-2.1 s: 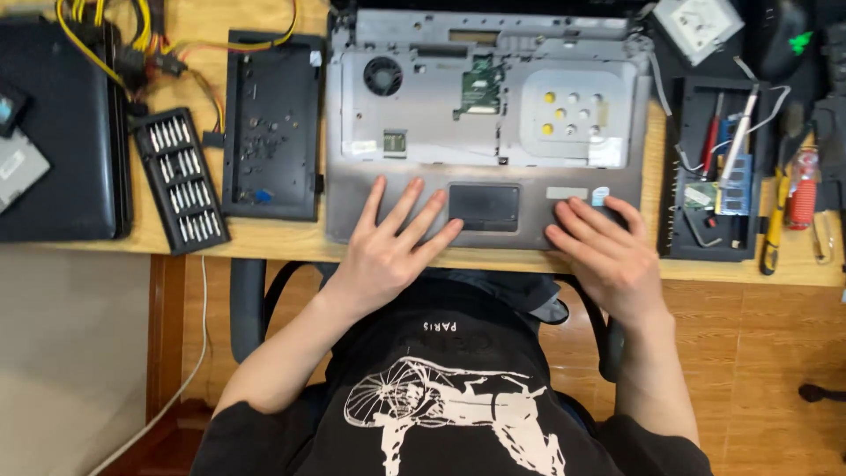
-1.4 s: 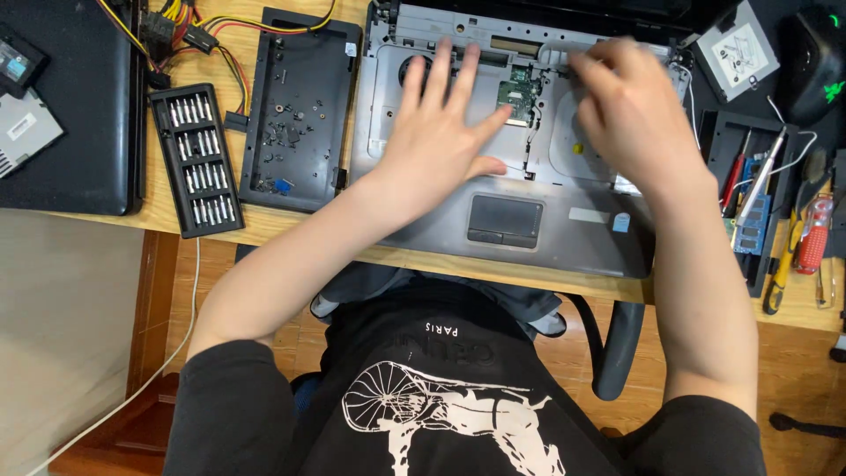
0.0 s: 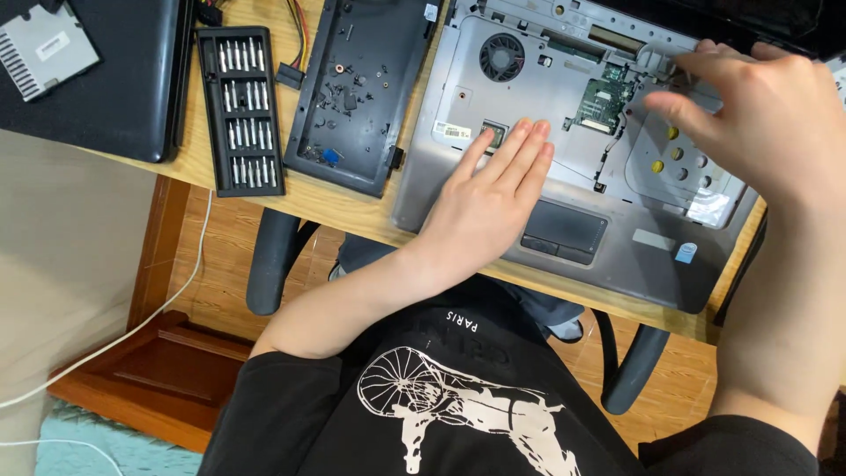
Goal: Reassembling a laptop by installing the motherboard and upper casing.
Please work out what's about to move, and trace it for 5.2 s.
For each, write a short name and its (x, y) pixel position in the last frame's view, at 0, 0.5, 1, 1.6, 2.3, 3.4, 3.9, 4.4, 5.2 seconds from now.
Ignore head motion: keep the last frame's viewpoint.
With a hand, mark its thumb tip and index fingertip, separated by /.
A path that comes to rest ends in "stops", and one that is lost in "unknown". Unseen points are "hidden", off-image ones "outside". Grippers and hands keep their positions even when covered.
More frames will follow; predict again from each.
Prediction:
left hand: (519, 197)/(541, 145) (520, 202)/(539, 155) (574, 150)/(607, 59) (561, 205)/(608, 170) (483, 265)/(526, 235) (407, 248)/(426, 218) (546, 299)/(580, 274) (607, 306)/(652, 276) (610, 319)/(667, 289)
right hand: (645, 116)/(693, 66) (558, 94)/(547, 40) (740, 102)/(740, 72) (657, 216)/(688, 163) (624, 304)/(640, 277) (665, 297)/(670, 287) (629, 312)/(628, 307) (721, 279)/(692, 295) (765, 100)/(759, 155)

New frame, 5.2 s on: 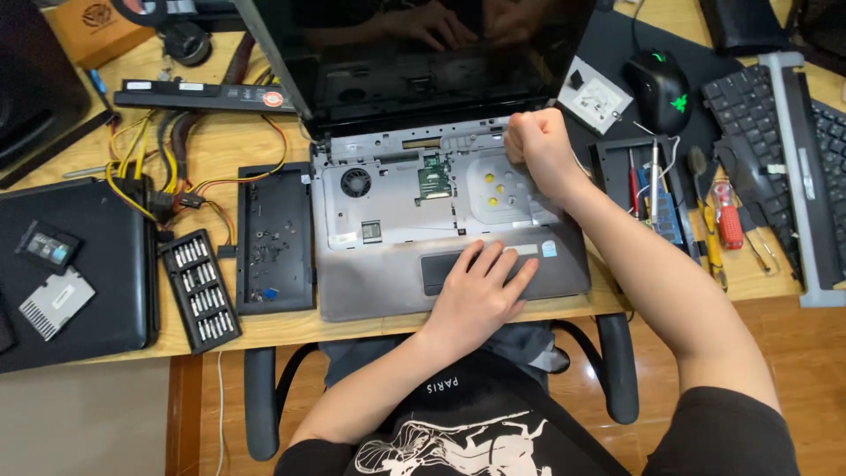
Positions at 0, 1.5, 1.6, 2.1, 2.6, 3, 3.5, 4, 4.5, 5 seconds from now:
silver precision screwdriver: (654, 181) (654, 181) (654, 181) (654, 181) (654, 181) (654, 181) (654, 181) (626, 184) (608, 177) (436, 310)
left hand: (519, 305)/(532, 259) (439, 311)/(424, 312) (441, 303)/(432, 291) (440, 301)/(440, 275) (441, 309)/(446, 263) (438, 302)/(443, 261) (439, 300)/(446, 260) (439, 301)/(445, 260) (444, 308)/(442, 261) (448, 316)/(443, 302)
right hand: (515, 113)/(538, 144) (595, 144)/(600, 130) (585, 125)/(591, 100) (594, 111)/(609, 75) (620, 135)/(622, 123) (650, 197)/(645, 181) (639, 174)/(642, 158) (632, 172)/(638, 167) (622, 186)/(631, 170) (506, 309)/(492, 290)

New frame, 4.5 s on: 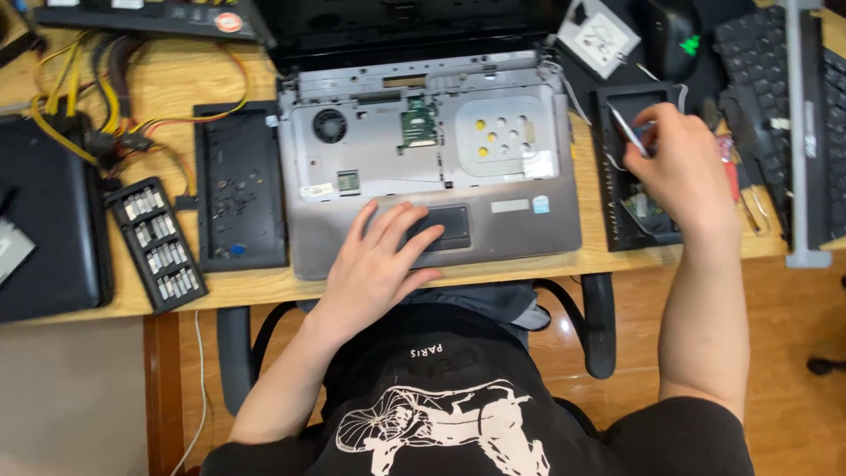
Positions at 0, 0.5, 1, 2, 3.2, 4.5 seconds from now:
silver precision screwdriver: (631, 134) (438, 287) (428, 283) (648, 152) (133, 262) (132, 274)
left hand: (436, 274)/(435, 224) (442, 285)/(437, 269) (434, 280)/(429, 271) (406, 243)/(398, 237) (172, 264)/(158, 256) (256, 196)/(244, 184)
right hand: (632, 145)/(643, 127) (502, 276)/(490, 257) (510, 252)/(506, 243) (657, 173)/(669, 153) (453, 241)/(445, 235) (422, 251)/(412, 246)

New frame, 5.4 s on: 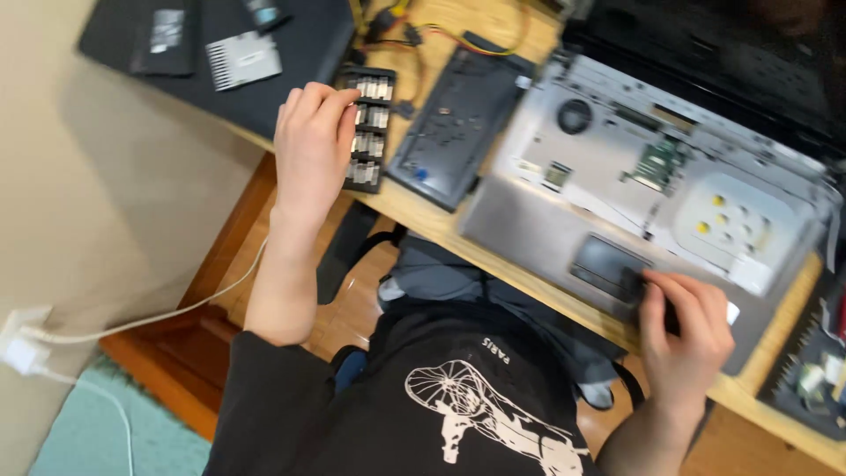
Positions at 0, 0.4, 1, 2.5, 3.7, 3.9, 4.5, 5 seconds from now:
silver precision screwdriver: hidden hidden hidden (656, 288) (617, 316) (614, 314) (602, 315) (586, 314)
left hand: (357, 112)/(358, 96) (344, 99)/(342, 79) (346, 104)/(332, 94) (450, 126)/(444, 119) (551, 267)/(562, 264) stops
right hand: (653, 288)/(651, 282) (642, 282)/(638, 277) (638, 279)/(635, 275) (680, 300)/(671, 292) (636, 332)/(645, 323) (632, 330)/(640, 322) (618, 332)/(636, 329) (603, 337)/(620, 330)

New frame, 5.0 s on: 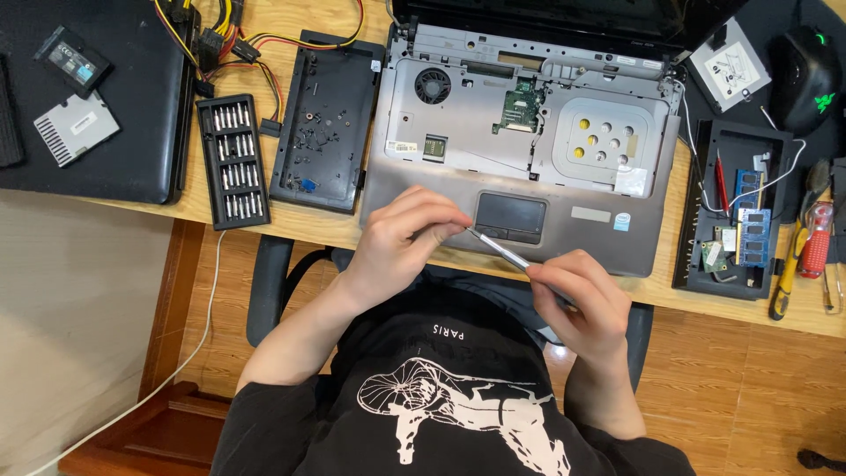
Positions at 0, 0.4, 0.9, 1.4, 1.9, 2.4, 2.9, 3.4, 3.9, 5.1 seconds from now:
silver precision screwdriver: (513, 258) (514, 259) (540, 255) (542, 258) (567, 252) (603, 241) (648, 75) (612, 66) (587, 58) (574, 64)
tiny black screw: (469, 227) (472, 226) (482, 236) (492, 239) hidden hidden hidden hidden hidden hidden
left hand: (456, 227)/(463, 219) (462, 226)/(466, 218) (468, 244)/(473, 228) (475, 249)/(484, 231) (517, 244)/(528, 232) (548, 241)/(562, 187) (568, 183)/(561, 111) (570, 176)/(564, 113) (570, 174)/(567, 112) (566, 169)/(566, 108)
right hand: (530, 275)/(539, 266) (530, 278)/(537, 267) (556, 261)/(553, 253) (557, 264)/(561, 257) (586, 258)/(586, 252) (630, 253)/(627, 247) (672, 62)/(674, 71) (625, 54)/(634, 58) (595, 54)/(595, 33) (578, 56)/(608, 39)

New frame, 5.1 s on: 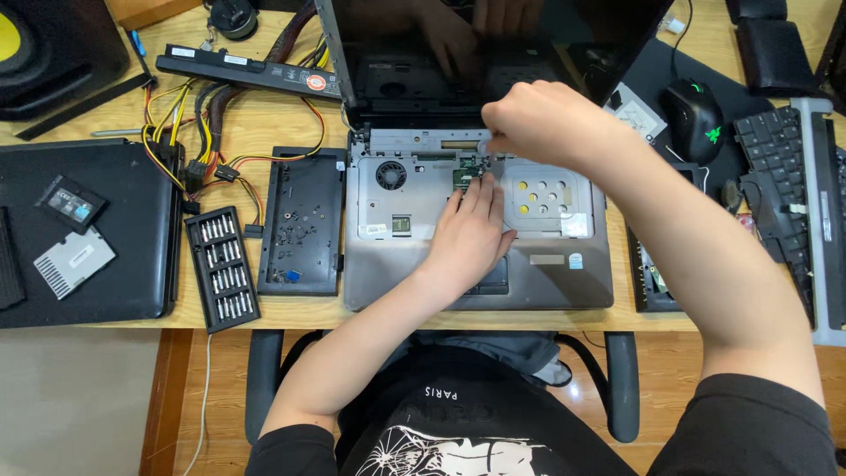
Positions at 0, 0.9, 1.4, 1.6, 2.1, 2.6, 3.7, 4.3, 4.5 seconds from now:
silver precision screwdriver: (488, 156) (498, 143) (489, 149) (492, 143) (492, 144) (478, 150) (550, 237) stops
left hand: (509, 234)/(494, 187) (507, 233)/(494, 186) (507, 231)/(493, 185) (507, 231)/(493, 185) (506, 228)/(490, 183) (503, 226)/(488, 177) (261, 245)/(265, 235) (268, 233)/(258, 230) (260, 235)/(255, 226)
right hand: (488, 150)/(508, 134) (492, 147)/(509, 133) (492, 145)/(507, 135) (488, 149)/(506, 130) (492, 143)/(510, 132) (487, 140)/(491, 130) (563, 241)/(561, 242) stops

